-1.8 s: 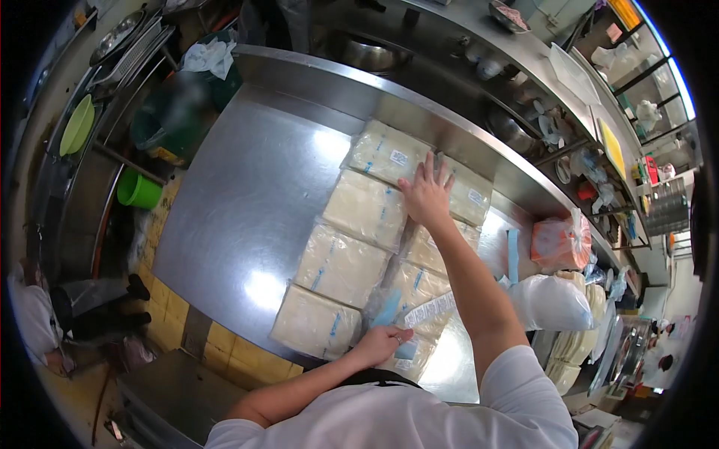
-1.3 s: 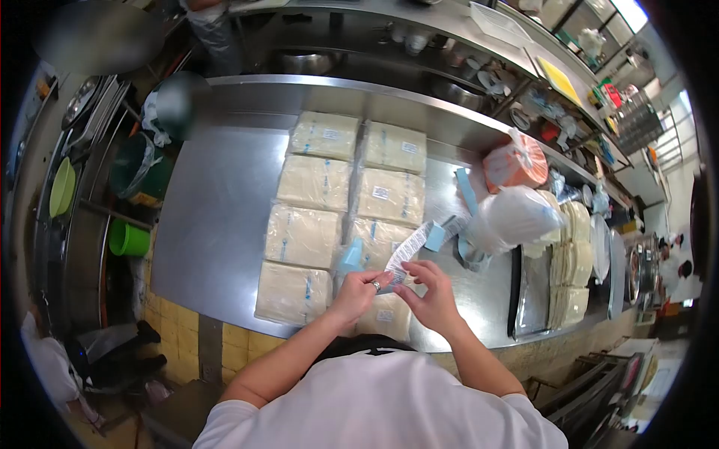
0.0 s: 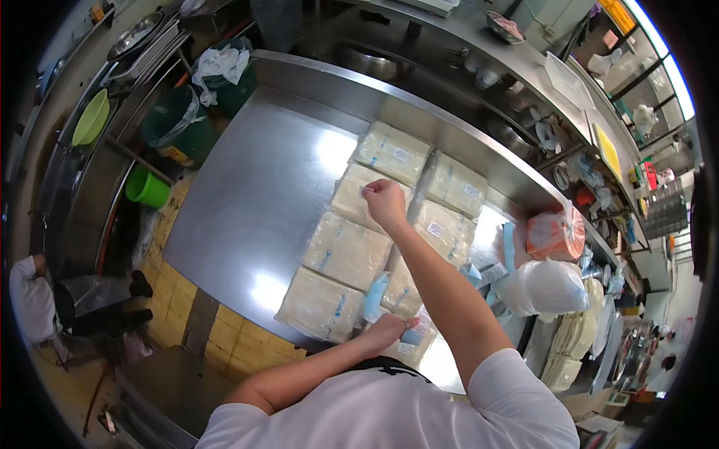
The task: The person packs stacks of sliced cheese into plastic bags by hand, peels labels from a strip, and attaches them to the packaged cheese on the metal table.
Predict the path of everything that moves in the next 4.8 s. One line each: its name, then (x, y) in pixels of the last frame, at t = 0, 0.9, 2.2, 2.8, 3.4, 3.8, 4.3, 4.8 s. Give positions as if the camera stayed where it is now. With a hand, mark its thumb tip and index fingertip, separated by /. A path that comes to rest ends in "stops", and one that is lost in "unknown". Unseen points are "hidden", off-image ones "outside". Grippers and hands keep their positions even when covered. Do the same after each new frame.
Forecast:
label strip with blue backing: (418, 326) (432, 305) (441, 319) (440, 300) (432, 317) (452, 322) (455, 332) (446, 327)
small white label: hidden hidden (413, 358) (356, 247) stops
left hand: (415, 323)/(411, 334) (419, 325)/(417, 328) (412, 321)/(423, 324) (405, 328)/(410, 337) (418, 328)/(421, 332) (435, 334)/(442, 339) (433, 339)/(443, 343) (423, 340)/(437, 339)
right hand: (367, 191)/(368, 190) (412, 208)/(426, 203) (416, 362)/(417, 358) (353, 251)/(363, 247) (428, 267)/(440, 259) (438, 354)/(445, 342) (444, 366)/(450, 361) (437, 362)/(443, 355)

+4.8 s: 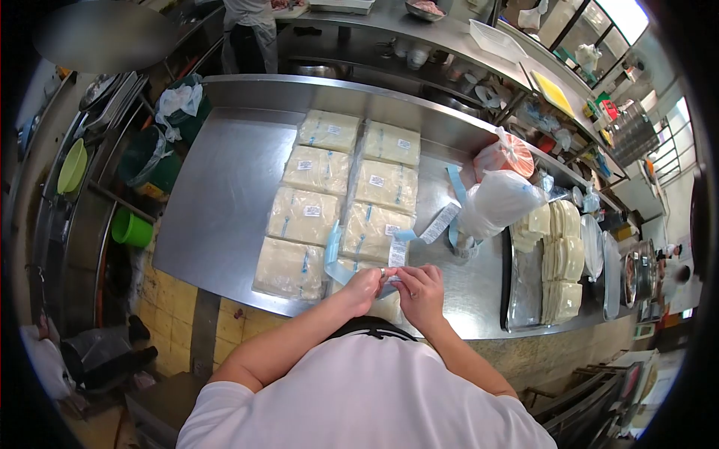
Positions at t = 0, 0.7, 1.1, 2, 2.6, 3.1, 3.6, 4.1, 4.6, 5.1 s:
label strip with blue backing: (399, 250) (396, 247) (389, 244) (403, 259) (408, 260) (461, 236) (444, 252) (434, 238) (437, 242) (434, 230)
small white label: hidden (388, 278) (382, 291) (285, 270) stops
left hand: (385, 273)/(399, 271) (385, 268)/(394, 267) (385, 262)/(392, 265) (392, 286)/(402, 295) (405, 290)/(405, 297) (478, 201)/(482, 208) (446, 267)/(442, 272) (440, 278)/(425, 267) (459, 292)/(453, 268) (437, 263)/(424, 252)
right hand: (398, 283)/(399, 272) (394, 282)/(393, 273) (388, 291)/(387, 289) (281, 270)/(291, 255) (326, 250)/(340, 234) (486, 297)/(487, 297) (507, 297)/(508, 297) (485, 293)/(486, 288) (474, 292)/(478, 285) (512, 270)/(513, 272)

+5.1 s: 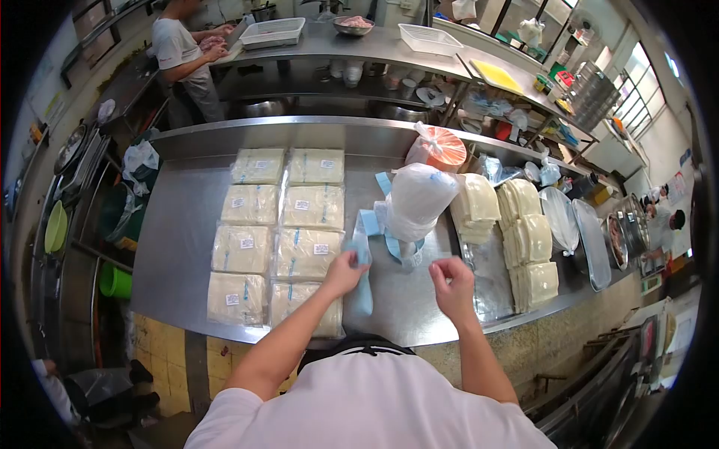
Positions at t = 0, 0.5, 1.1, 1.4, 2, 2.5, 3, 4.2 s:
label strip with blue backing: (361, 241) (368, 224) stops
clear plastic bag: hidden hidden (464, 164) (477, 171) (485, 175) (456, 287) (436, 304) (508, 324)
left hand: (366, 273)/(354, 264) (352, 304)/(346, 290) (352, 295)/(351, 286) (402, 208)/(406, 209) (390, 185)/(393, 191) (444, 289)/(447, 286) (436, 293)/(445, 275) (508, 311)/(507, 307)
right hand: (433, 267)/(436, 269) (421, 166)/(428, 157) (514, 136)/(516, 137) (525, 152)/(526, 153) (522, 170)/(516, 171) (485, 280)/(477, 284) (463, 309)/(461, 306) (544, 303)/(545, 282)

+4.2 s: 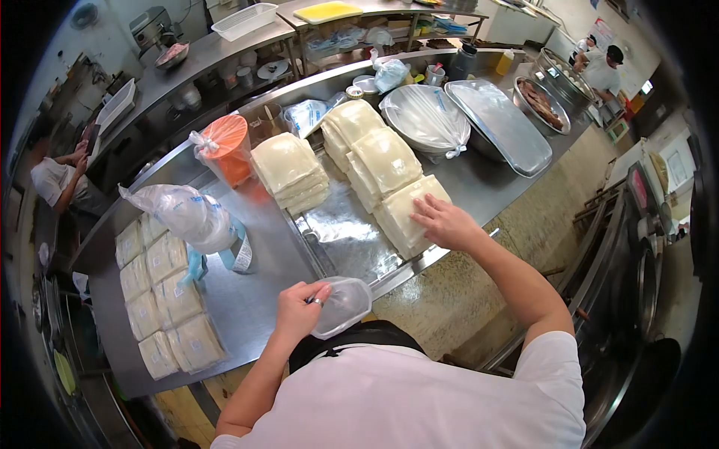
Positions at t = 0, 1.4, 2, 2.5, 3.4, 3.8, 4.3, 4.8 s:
clear plastic bag: (338, 305) (269, 273) (250, 289) (235, 293) (252, 296) (249, 300) (246, 317) (248, 323)
stack of cheese slices: (416, 211) (363, 239) (289, 306) (272, 304) (269, 293) (258, 296) (253, 314) (253, 320)
left hand: (328, 290)/(327, 284) (249, 261)/(246, 258) (254, 318)/(250, 305) (250, 320)/(240, 306) (263, 335)/(260, 340) (279, 343)/(276, 346) (277, 303)/(275, 302) (289, 322)/(288, 311)
right hand: (429, 237)/(412, 213) (389, 235)/(362, 226) (291, 314)/(284, 294) (264, 327)/(269, 299) (271, 299)/(266, 290) (262, 302)/(260, 294) (264, 322)/(262, 306) (261, 325)/(256, 308)

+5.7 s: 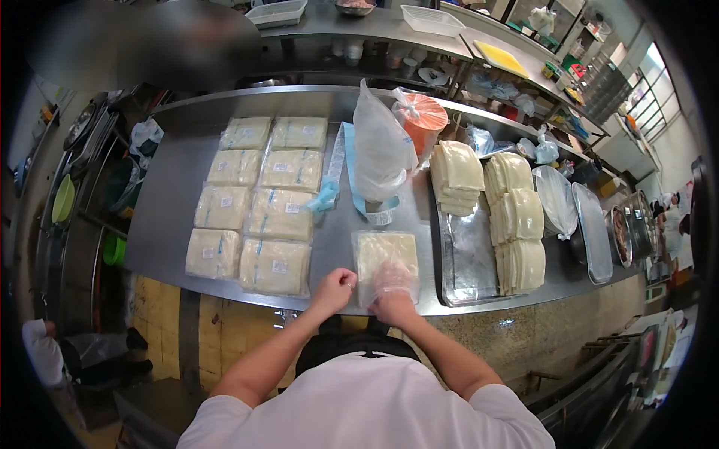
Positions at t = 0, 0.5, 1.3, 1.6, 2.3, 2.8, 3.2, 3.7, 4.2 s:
clear plastic bag: (386, 268) (388, 262) (385, 277) (389, 266) (373, 255) (314, 219) (284, 173) (299, 131) (300, 129)
stack of cheese slices: (386, 262) (388, 254) (385, 266) (389, 262) (375, 255) (314, 219) (284, 173) (299, 131) (300, 129)
left hand: (354, 279)/(352, 277) (364, 280)/(364, 275) (359, 302)/(346, 305) (382, 291)/(384, 296) (383, 290)/(379, 255) (288, 210)/(314, 213) (261, 164)/(272, 164) (278, 135)/(274, 133) (293, 160)/(291, 150)
right hand: (376, 297)/(378, 272) (429, 284)/(424, 278) (406, 304)/(408, 305) (423, 271)/(410, 273) (384, 261)/(385, 266) (340, 221)/(357, 215) (305, 166)/(308, 164) (321, 130)/(327, 129) (291, 135)/(288, 114)

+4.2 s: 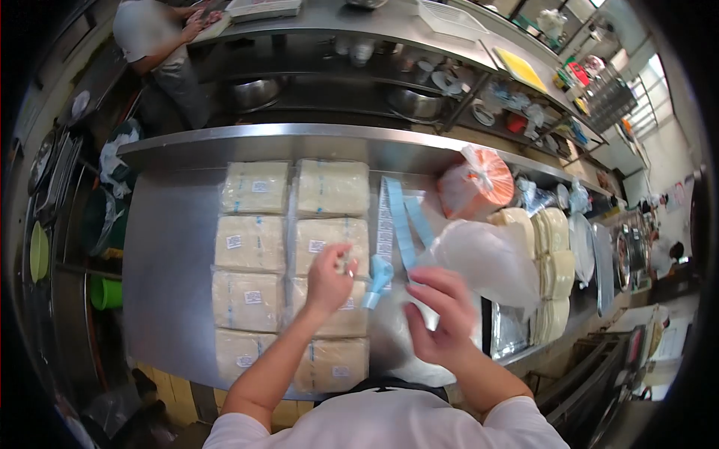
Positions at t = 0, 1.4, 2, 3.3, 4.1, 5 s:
clear plastic bag: hidden (510, 360) (513, 364) (511, 339) (486, 355) (446, 356)
stack of cheese slices: (553, 320) (554, 315) (564, 311) (504, 345) (476, 349) (432, 345)
left hand: (353, 263)/(348, 247) (511, 351)/(506, 349) (519, 353)/(510, 349) (498, 375)/(502, 361) (479, 386)/(474, 385) (489, 371)/(492, 364)
right hand: (409, 303)/(414, 284) (554, 326)/(569, 310) (581, 315)/(576, 310) (516, 359)/(512, 342) (488, 363)/(485, 346) (454, 357)/(444, 348)

